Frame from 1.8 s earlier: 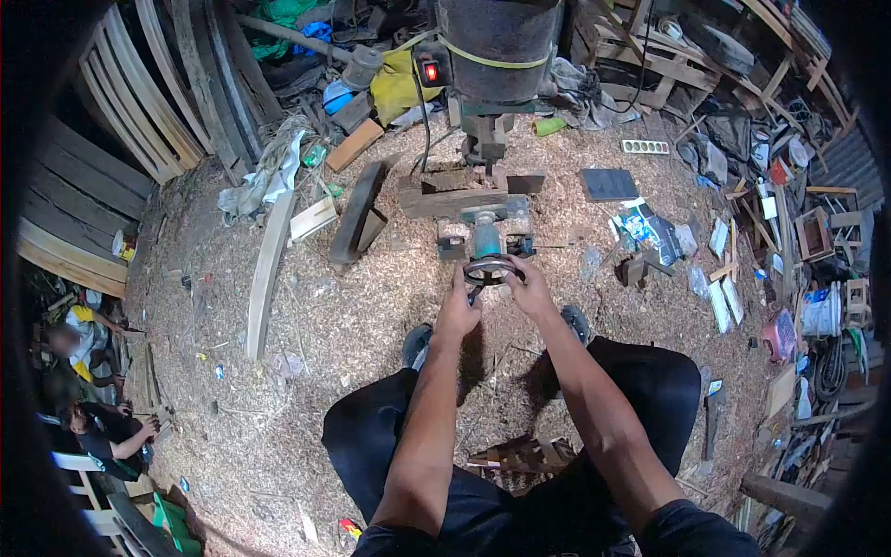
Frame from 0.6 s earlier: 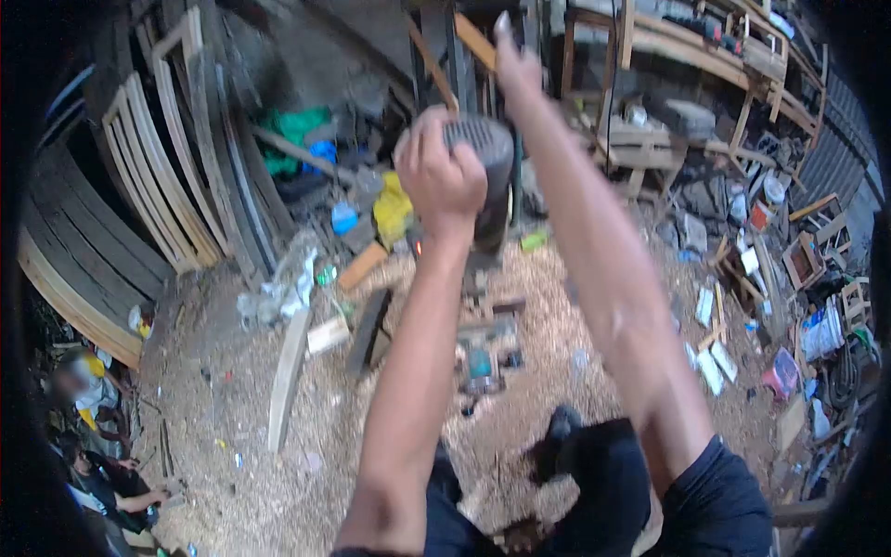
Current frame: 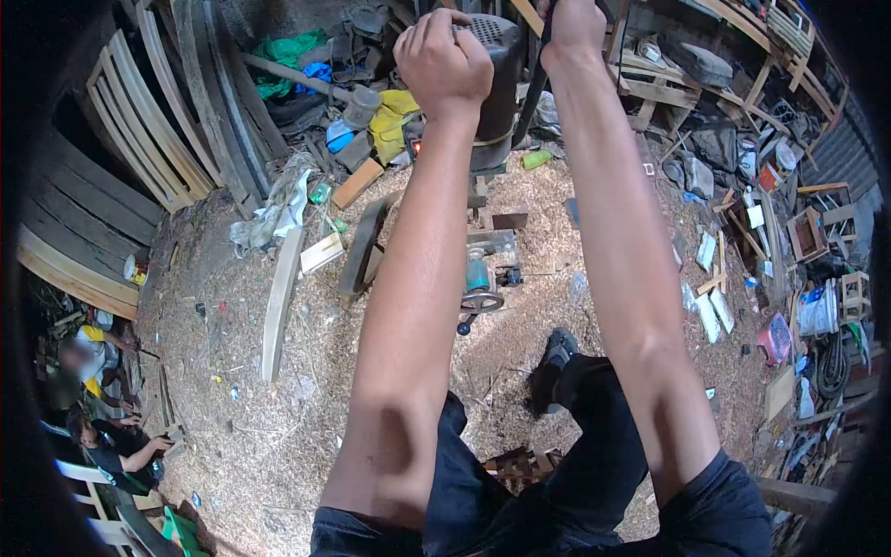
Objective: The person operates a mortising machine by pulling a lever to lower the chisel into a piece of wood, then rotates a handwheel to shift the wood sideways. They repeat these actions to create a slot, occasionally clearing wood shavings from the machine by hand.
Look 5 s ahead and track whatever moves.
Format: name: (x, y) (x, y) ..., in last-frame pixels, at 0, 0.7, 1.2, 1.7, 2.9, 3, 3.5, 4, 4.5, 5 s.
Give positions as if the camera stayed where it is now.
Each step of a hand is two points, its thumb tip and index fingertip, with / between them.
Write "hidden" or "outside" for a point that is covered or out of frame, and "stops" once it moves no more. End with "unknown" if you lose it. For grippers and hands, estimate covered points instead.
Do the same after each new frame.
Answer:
green feed lever with black grip: (536, 86) (553, 136) (555, 175) (547, 144) outside stops
wooden workpiece: (450, 248) (450, 248) (450, 248) (450, 248) (450, 248) (450, 248) (450, 248) (440, 255) (431, 250) (432, 253)
grey mortiser motor head: (493, 86) (494, 101) (497, 107) (495, 99) (473, 87) stops
left hand: (457, 31)/(466, 22) (454, 44)/(469, 35) (463, 50)/(469, 43) (453, 45)/(467, 38) (421, 103)/(412, 82) (419, 213)/(414, 200) (467, 330)/(452, 301) (464, 328)/(452, 299) (455, 330)/(447, 297) (454, 333)/(446, 300)
right hand: outside (610, 109)/(586, 120) (605, 210)/(583, 201) (624, 151)/(581, 150) (549, 147)/(553, 142) (528, 237)/(549, 226) (487, 300)/(486, 282) (487, 300)/(485, 283) stops

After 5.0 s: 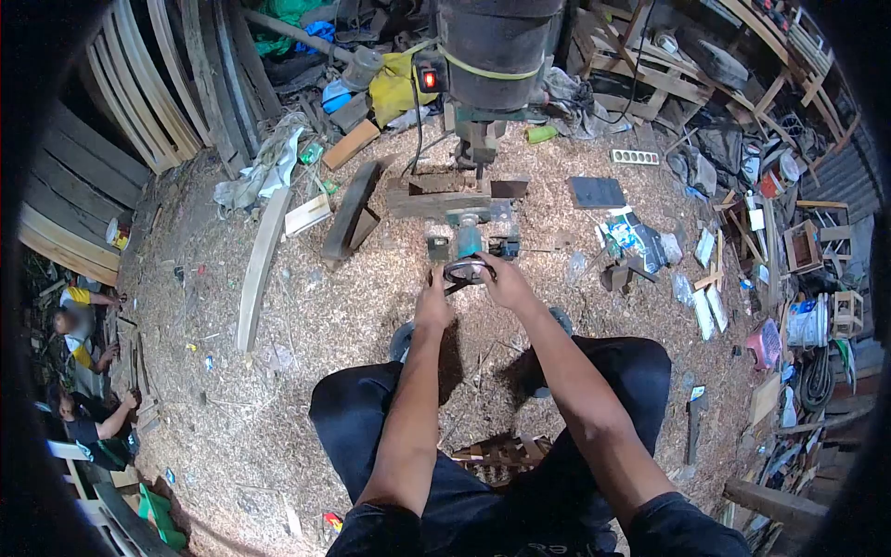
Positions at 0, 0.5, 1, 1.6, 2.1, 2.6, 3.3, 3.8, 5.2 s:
green feed lever with black grip: hidden hidden hidden outside outside outside (630, 31) (608, 81) outside
grey mortiser motor head: (496, 45) (496, 45) (496, 45) (515, 44) (517, 50) (517, 54) (517, 57) (517, 60) (512, 36)
left hand: (447, 305)/(440, 267) (450, 107)/(427, 81) outside outside outside outside outside outside outside
right hand: (481, 269)/(479, 253) (548, 112)/(552, 99) outside outside outside (667, 6)/(623, 1) (669, 108)/(638, 101) (656, 167)/(629, 153) outside

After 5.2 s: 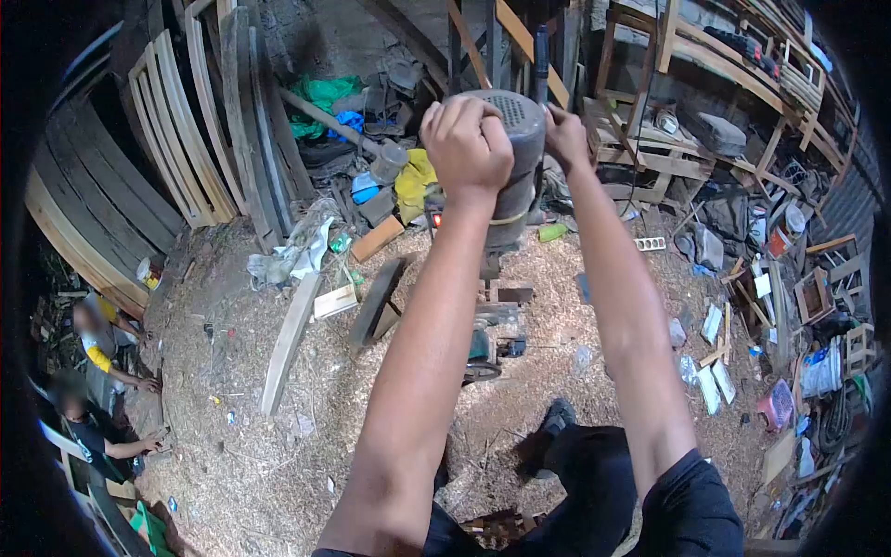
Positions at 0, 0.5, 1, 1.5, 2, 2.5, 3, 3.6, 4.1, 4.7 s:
green feed lever with black grip: (542, 77) (544, 99) stops
black crank handle with ball knob: hidden (451, 398) (460, 389) (471, 388) (475, 398) (490, 389) (505, 392) (506, 388) (510, 391) (486, 390)
grey mortiser motor head: (511, 167) (492, 171) stops
left hand: (485, 116)/(493, 115) (446, 352)/(435, 338) (455, 394)/(449, 389) (468, 395)/(457, 390) (441, 370)/(460, 377) (448, 368)/(460, 368) (461, 369)/(471, 373) (465, 370)/(470, 373) (477, 376)/(473, 368) (452, 368)/(464, 380)
right hand: (542, 106)/(548, 104) (523, 367)/(532, 357) (489, 373)/(490, 357) (495, 375)/(496, 368) (470, 403)/(508, 357) (481, 397)/(509, 360) (504, 393)/(516, 357) (508, 394)/(508, 390) (514, 396)/(516, 394) (487, 394)/(491, 395)

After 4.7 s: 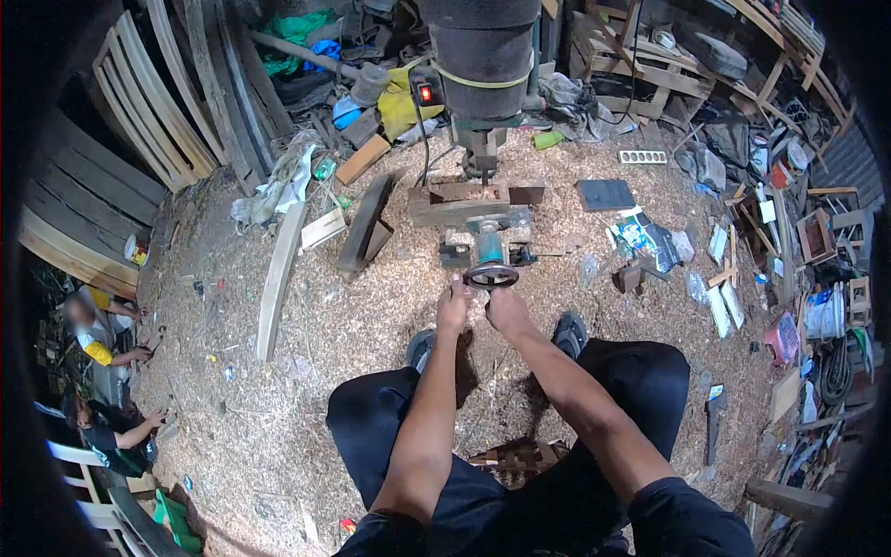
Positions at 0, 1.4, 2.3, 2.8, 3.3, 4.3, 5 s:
green feed lever with black grip: (536, 49) (536, 49) (548, 12) (554, 42) (576, 89) (572, 166) (553, 22)
black crank handle with ball knob: (491, 297) (501, 298) (515, 294) stops
grey mortiser motor head: (482, 50) (482, 50) (482, 50) (508, 52) (507, 60) (506, 71) (504, 52)
left hand: (451, 276)/(466, 291) (458, 277)/(460, 283) outside outside outside outside outside
right hand: (492, 304)/(497, 305) (491, 304)/(505, 303) outside outside (628, 23)/(601, 31) (618, 203)/(604, 203) outside

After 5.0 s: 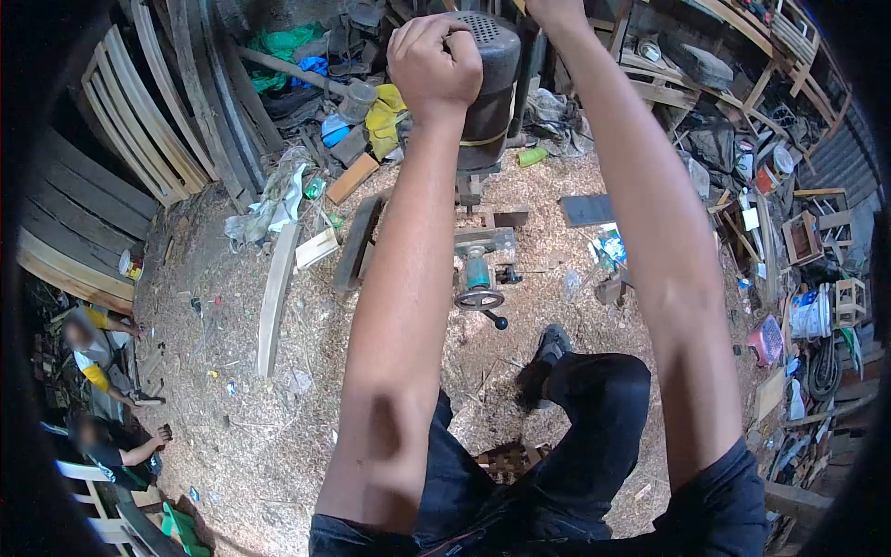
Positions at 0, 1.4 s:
green feed lever with black grip: (536, 58) (524, 86)
grey mortiser motor head: (487, 92) (464, 89)
left hand: (455, 32)/(466, 25) (478, 295)/(466, 289)
right hand: outside (488, 313)/(498, 318)

